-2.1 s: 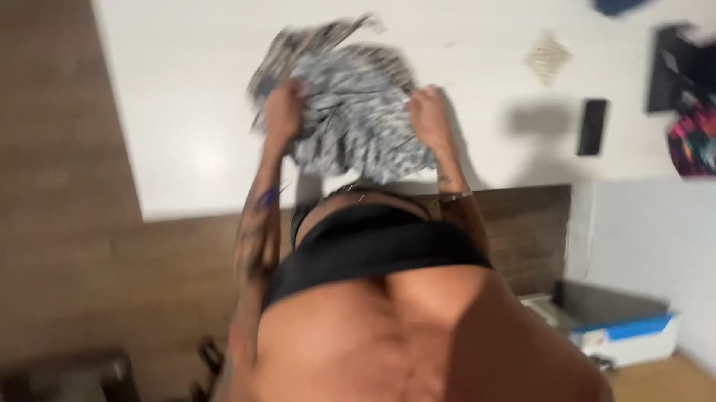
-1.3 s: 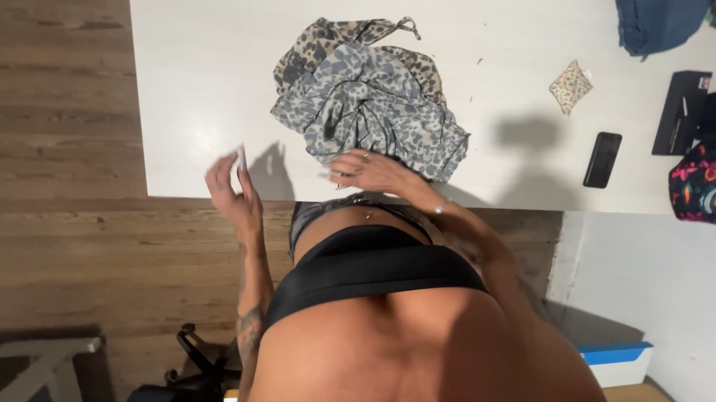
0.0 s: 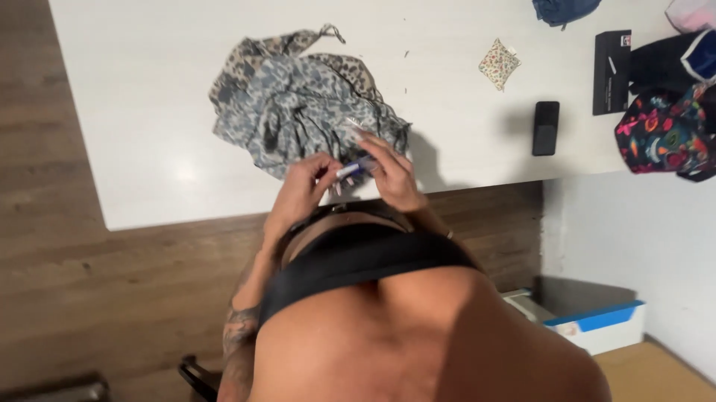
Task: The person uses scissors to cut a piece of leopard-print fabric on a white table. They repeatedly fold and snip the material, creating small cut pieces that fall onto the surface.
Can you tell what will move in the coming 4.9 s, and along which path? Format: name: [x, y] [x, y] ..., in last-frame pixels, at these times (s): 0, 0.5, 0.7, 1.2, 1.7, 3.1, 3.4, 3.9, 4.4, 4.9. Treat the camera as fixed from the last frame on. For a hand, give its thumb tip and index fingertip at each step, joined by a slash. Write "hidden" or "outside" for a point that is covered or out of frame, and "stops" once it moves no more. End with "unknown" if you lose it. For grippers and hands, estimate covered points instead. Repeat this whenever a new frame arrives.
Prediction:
leopard-print fabric garment: [304, 109] [308, 106] [308, 112] [320, 112] [317, 119] [309, 118] [306, 117] [304, 117] stops
small purple thread scissors: [360, 168] [371, 105] [374, 85] [412, 98] [403, 105] [428, 94] [442, 107] [383, 122] [443, 97] [382, 124]
left hand: [343, 172]/[337, 177] [319, 118]/[319, 106] [317, 113]/[314, 83] [316, 141]/[310, 125] [300, 134]/[291, 135] [318, 138]/[316, 127] [313, 139]/[313, 128] [298, 134]/[300, 129] [300, 135]/[305, 130] [303, 150]/[293, 122]
right hand: [366, 165]/[359, 140] [393, 103]/[390, 109] [352, 105]/[372, 87] [394, 134]/[406, 115] [380, 122]/[389, 114] [421, 98]/[415, 103] [425, 112]/[435, 102] [366, 122]/[367, 119] [426, 82]/[425, 94] [356, 128]/[360, 123]

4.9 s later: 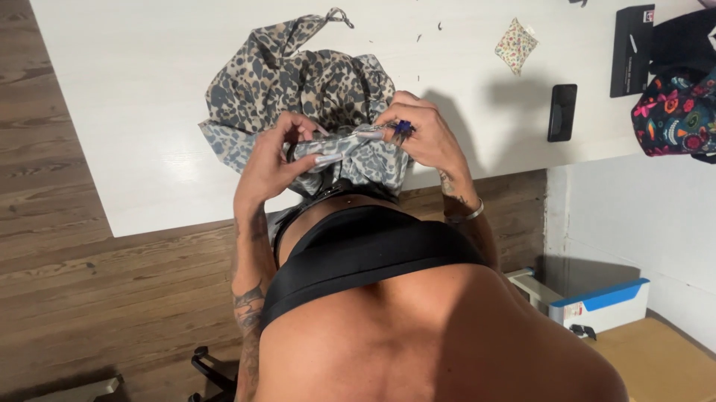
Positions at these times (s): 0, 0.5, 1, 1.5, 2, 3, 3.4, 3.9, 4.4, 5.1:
small purple thread scissors: [403, 128] [407, 130] [411, 99] [416, 90] [425, 110] [377, 134] [371, 135] stops
left hand: [321, 160]/[310, 130] [335, 152]/[328, 139] [317, 120]/[312, 117] [327, 131]/[307, 128] [324, 132]/[306, 130] [328, 143]/[313, 138] [330, 143]/[313, 139] [330, 146]/[314, 141] [336, 152]/[321, 146] [333, 155]/[321, 146]
right hand: [375, 133]/[378, 127] [376, 139]/[383, 131] [381, 94]/[387, 102] [406, 95]/[411, 86] [415, 118]/[422, 111] [380, 134]/[375, 136] [378, 132]/[372, 138] [379, 131]/[376, 139] stops

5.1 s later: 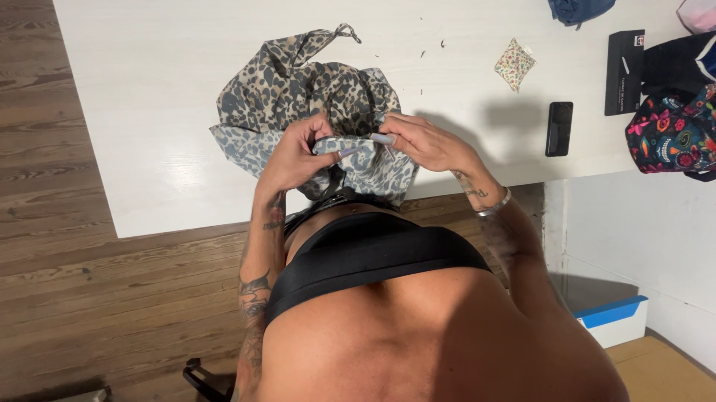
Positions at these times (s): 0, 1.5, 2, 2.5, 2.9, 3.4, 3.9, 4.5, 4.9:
leopard-print fabric garment: [318, 115] [320, 117] [317, 116] [320, 120] [334, 121] [328, 121] [326, 114] stops
small purple thread scissors: [378, 134] [405, 127] [386, 123] [409, 110] [428, 131] [402, 147] [401, 143] stops
left hand: [342, 156]/[331, 146] [348, 165]/[339, 153] [346, 159]/[337, 142] [347, 157]/[328, 139] [315, 169]/[302, 168] [315, 176]/[309, 156] [361, 171]/[355, 157] [342, 174]/[335, 166] [353, 166]/[352, 153]
right hand: [387, 135]/[387, 144] [390, 152]/[386, 134] [373, 142]/[376, 132] [394, 133]/[406, 118] [418, 135]/[429, 129] [388, 164]/[395, 157] stops

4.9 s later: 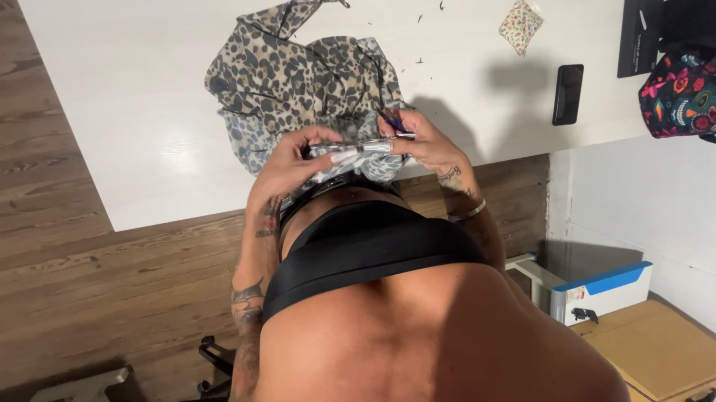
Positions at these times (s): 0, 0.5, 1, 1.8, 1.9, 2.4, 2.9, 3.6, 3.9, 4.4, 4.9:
small purple thread scissors: [394, 122] [386, 125] [379, 143] [384, 156] [384, 156] [384, 158] [380, 158] stops
left hand: [344, 152]/[342, 137] [334, 153]/[329, 140] [339, 164]/[344, 149] [345, 162]/[350, 148] [344, 162]/[350, 148] [347, 160]/[351, 146] [349, 158]/[355, 144] [353, 158]/[356, 143] [354, 156]/[354, 139] [356, 157]/[359, 143] [362, 159]/[364, 146]
right hand: [379, 148]/[386, 137] [394, 121]/[388, 127] [381, 131]/[382, 138] [377, 140]/[386, 154] [377, 141]/[388, 154] [379, 145]/[387, 156] [372, 145]/[382, 154] [379, 140]/[388, 153] [370, 140]/[378, 152] [367, 141]/[378, 150] [375, 132]/[381, 151]

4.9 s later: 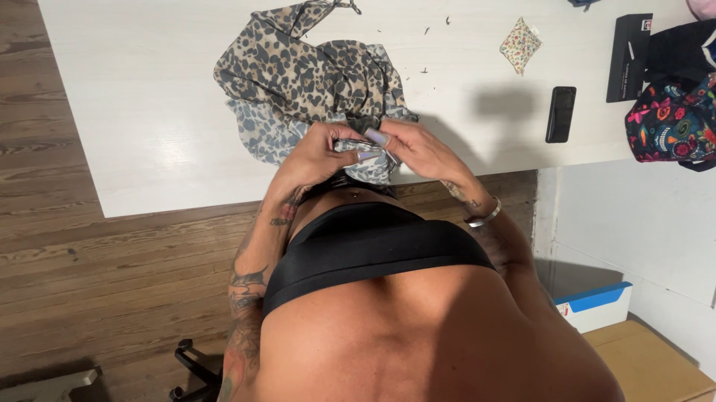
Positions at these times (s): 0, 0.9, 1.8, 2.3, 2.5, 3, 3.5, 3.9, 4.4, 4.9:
small purple thread scissors: [387, 151] [415, 121] [380, 137] [378, 138] [380, 137] [391, 141] [387, 143] [389, 146] stops
left hand: [368, 156]/[370, 143] [342, 146]/[333, 128] [345, 147]/[352, 135] [350, 150]/[356, 137] [351, 150]/[356, 135] [351, 147]/[355, 133] [356, 146]/[360, 134] stops
right hand: [383, 129]/[386, 149] [386, 152]/[402, 125] [378, 134]/[382, 141] [374, 134]/[381, 141] [375, 131]/[383, 140] [386, 128]/[389, 132] [380, 131]/[387, 141] stops

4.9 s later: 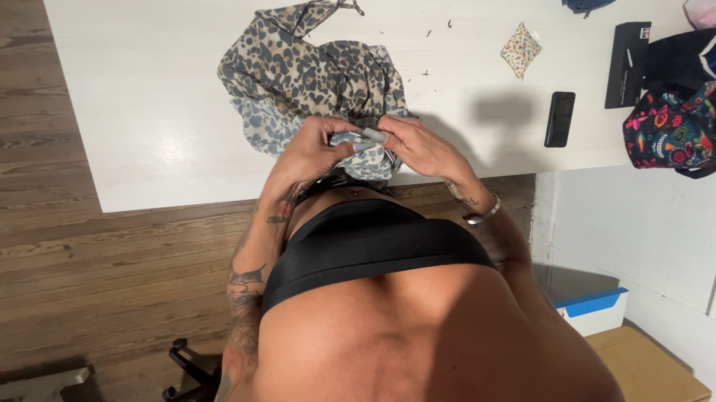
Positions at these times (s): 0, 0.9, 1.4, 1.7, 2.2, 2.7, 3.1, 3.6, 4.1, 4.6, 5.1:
leopard-print fabric garment: [317, 94] [316, 93] [314, 93] [316, 94] [317, 93] [323, 99] [331, 95] [347, 102] [405, 145] [355, 122] [348, 115]
small purple thread scissors: [387, 150] [388, 148] [384, 148] [386, 148] [402, 122] [436, 110] [451, 121] [466, 118] [550, 122] [447, 126] [455, 103]
left hand: [359, 150]/[363, 138] [363, 149]/[367, 136] [360, 151]/[366, 139] [362, 151]/[364, 138] [364, 147]/[369, 132] [323, 138]/[316, 115] [308, 120]/[314, 131] [291, 102]/[287, 91] [336, 150]/[336, 132] [318, 97]/[315, 116] [372, 142]/[357, 117]
right hand: [380, 130]/[390, 144] [384, 130]/[395, 146] [379, 133]/[374, 141] [378, 134]/[376, 143] [374, 155]/[376, 118] [410, 122]/[425, 114] [418, 139]/[434, 127] [430, 138]/[448, 124] [500, 130]/[535, 132] [439, 138]/[432, 133] [426, 114]/[440, 119]

